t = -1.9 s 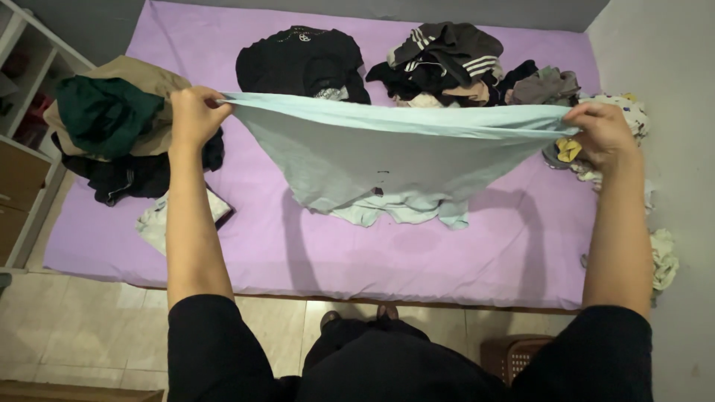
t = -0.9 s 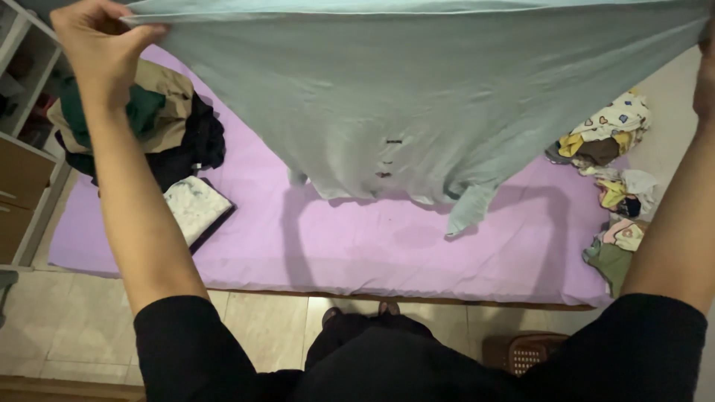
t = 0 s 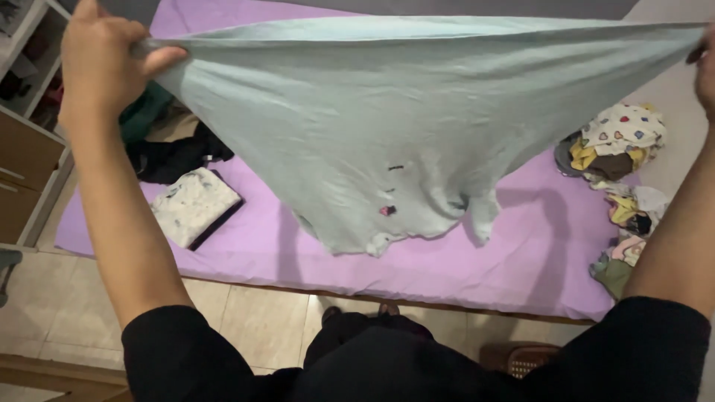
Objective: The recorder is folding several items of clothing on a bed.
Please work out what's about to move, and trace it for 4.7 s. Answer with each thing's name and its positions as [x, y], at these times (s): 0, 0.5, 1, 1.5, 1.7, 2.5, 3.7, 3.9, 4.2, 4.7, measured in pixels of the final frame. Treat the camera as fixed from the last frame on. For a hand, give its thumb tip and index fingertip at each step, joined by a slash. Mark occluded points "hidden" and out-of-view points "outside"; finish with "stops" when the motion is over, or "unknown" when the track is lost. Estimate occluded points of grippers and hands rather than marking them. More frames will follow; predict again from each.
light mint-blue printed T-shirt: [391, 151] [327, 118] [304, 113] [329, 136] [337, 150] [272, 111] [390, 165] [387, 170] [393, 180] [408, 167]
left hand: [170, 68]/[139, 46] [74, 70]/[39, 77] [4, 73]/outside [28, 96]/outside [16, 87]/[10, 72] [20, 104]/[16, 113] [477, 217]/[476, 225] [482, 232]/[473, 238] [397, 215]/[396, 220] [322, 211]/[304, 216]

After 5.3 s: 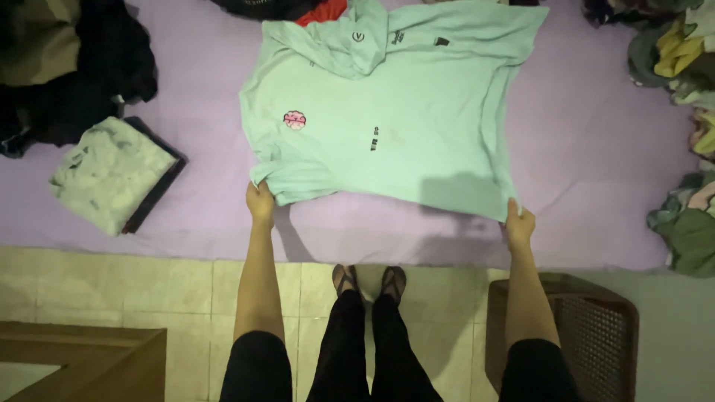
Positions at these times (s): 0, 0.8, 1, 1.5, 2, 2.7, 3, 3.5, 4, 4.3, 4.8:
light mint-blue printed T-shirt: [388, 109] [376, 126] [376, 129] [377, 124] [356, 116] [366, 120] [371, 129] [354, 121] [364, 118] [368, 124] [375, 133]
left hand: [264, 180]/[266, 179] [283, 221]/[282, 213] [284, 209]/[282, 210] [252, 232]/[251, 225] [242, 232]/[245, 226] [245, 234]/[246, 233] [246, 217]/[245, 219] [233, 195]/[232, 202] [242, 210]/[243, 218] [238, 224]/[241, 229] [246, 204]/[243, 209]
right hand: [508, 197]/[504, 208] [322, 218]/[327, 215] [286, 221]/[294, 205] [309, 219]/[303, 209] [295, 233]/[302, 219] [311, 241]/[312, 239] [409, 218]/[410, 223] [480, 215]/[498, 224] [493, 214]/[498, 225] [510, 219]/[513, 229] [475, 203]/[479, 201]

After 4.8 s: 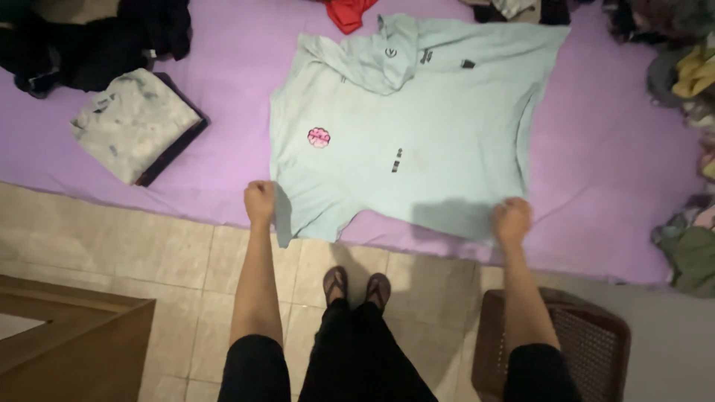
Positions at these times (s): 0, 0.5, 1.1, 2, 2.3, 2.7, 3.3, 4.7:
light mint-blue printed T-shirt: [411, 123] [414, 113] [407, 106] [400, 105] [403, 96] [408, 109] [417, 110] [429, 129]
left hand: [271, 179]/[266, 183] [277, 108]/[270, 119] [311, 84]/[301, 70] outside outside [270, 72]/[266, 79] [285, 160]/[278, 173] [315, 219]/[307, 222]
right hand: [498, 204]/[502, 203] [329, 150]/[323, 138] [438, 108]/[439, 108] [532, 41]/[542, 47] [538, 38]/[550, 43] [550, 78]/[548, 91] [527, 184]/[528, 201] [543, 249]/[544, 258]

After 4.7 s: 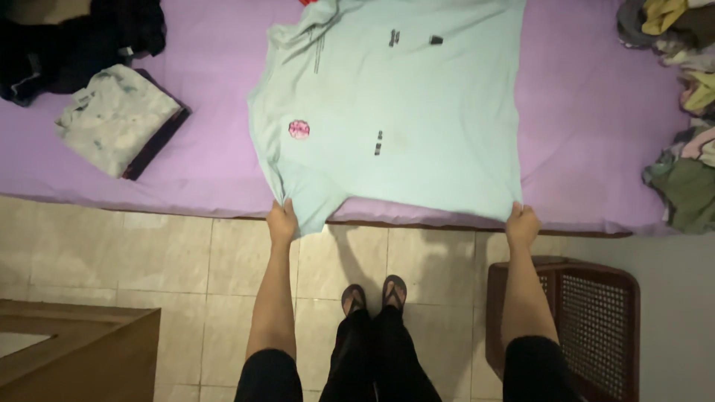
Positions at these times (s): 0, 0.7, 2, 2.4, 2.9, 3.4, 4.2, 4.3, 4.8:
light mint-blue printed T-shirt: [391, 95] [391, 88] [379, 68] [378, 62] [372, 64] [373, 73] [372, 63] stops
left hand: [290, 197]/[282, 203] [263, 158]/[250, 162] [259, 10]/[254, 8] outside outside outside outside outside outside
right hand: [517, 201]/[520, 212] [503, 152]/[510, 149] [469, 35]/[487, 22] [486, 10]/outside [489, 13]/outside outside outside outside outside

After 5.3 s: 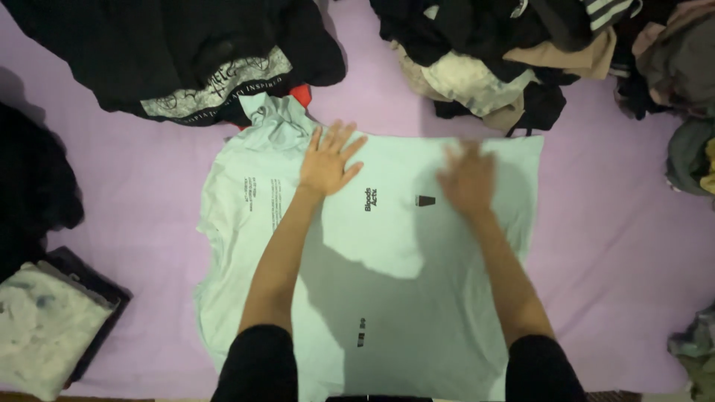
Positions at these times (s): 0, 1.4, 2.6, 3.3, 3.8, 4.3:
light mint-blue printed T-shirt: [369, 264] [351, 298] [359, 338] [358, 326] [350, 312] [349, 311]
left hand: [362, 165]/[365, 138] [274, 261]/[257, 235] [263, 387]/[242, 379] [331, 377]/[317, 352] [353, 379]/[341, 379] [352, 380]/[341, 375]
right hand: [440, 172]/[450, 145] [443, 277]/[462, 257] [450, 366]/[456, 365] [486, 381]/[512, 378] [502, 330]/[507, 324] [493, 327]/[497, 324]

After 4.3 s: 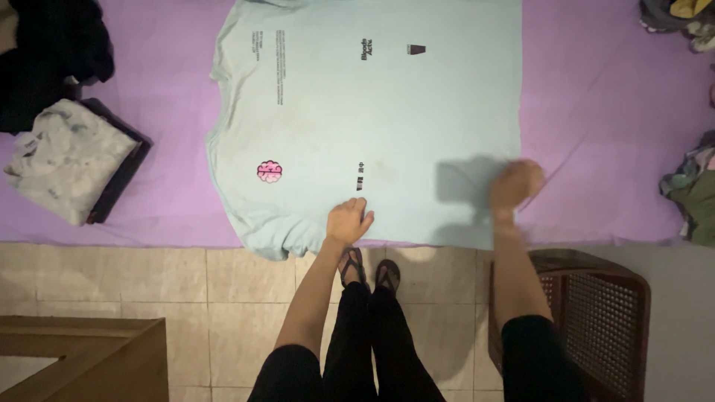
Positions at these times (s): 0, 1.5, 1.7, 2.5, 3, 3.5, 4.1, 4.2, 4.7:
light mint-blue printed T-shirt: [366, 112] [375, 122] [375, 122] [375, 122] [373, 113] [372, 118] [372, 118] [372, 118] [371, 126]
left hand: [372, 212]/[361, 209] [386, 144]/[381, 121] [386, 149]/[377, 122] [362, 177]/[350, 152] [364, 176]/[353, 150] [386, 145]/[378, 122] [395, 145]/[389, 119] [391, 151]/[386, 124] [285, 226]/[247, 224]
right hand: [506, 164]/[509, 161] [396, 145]/[401, 119] [441, 143]/[456, 118] [441, 148]/[467, 126] [525, 132]/[531, 131] [414, 133]/[416, 113] [469, 121]/[489, 103] [448, 133]/[465, 111] [502, 207]/[535, 205]

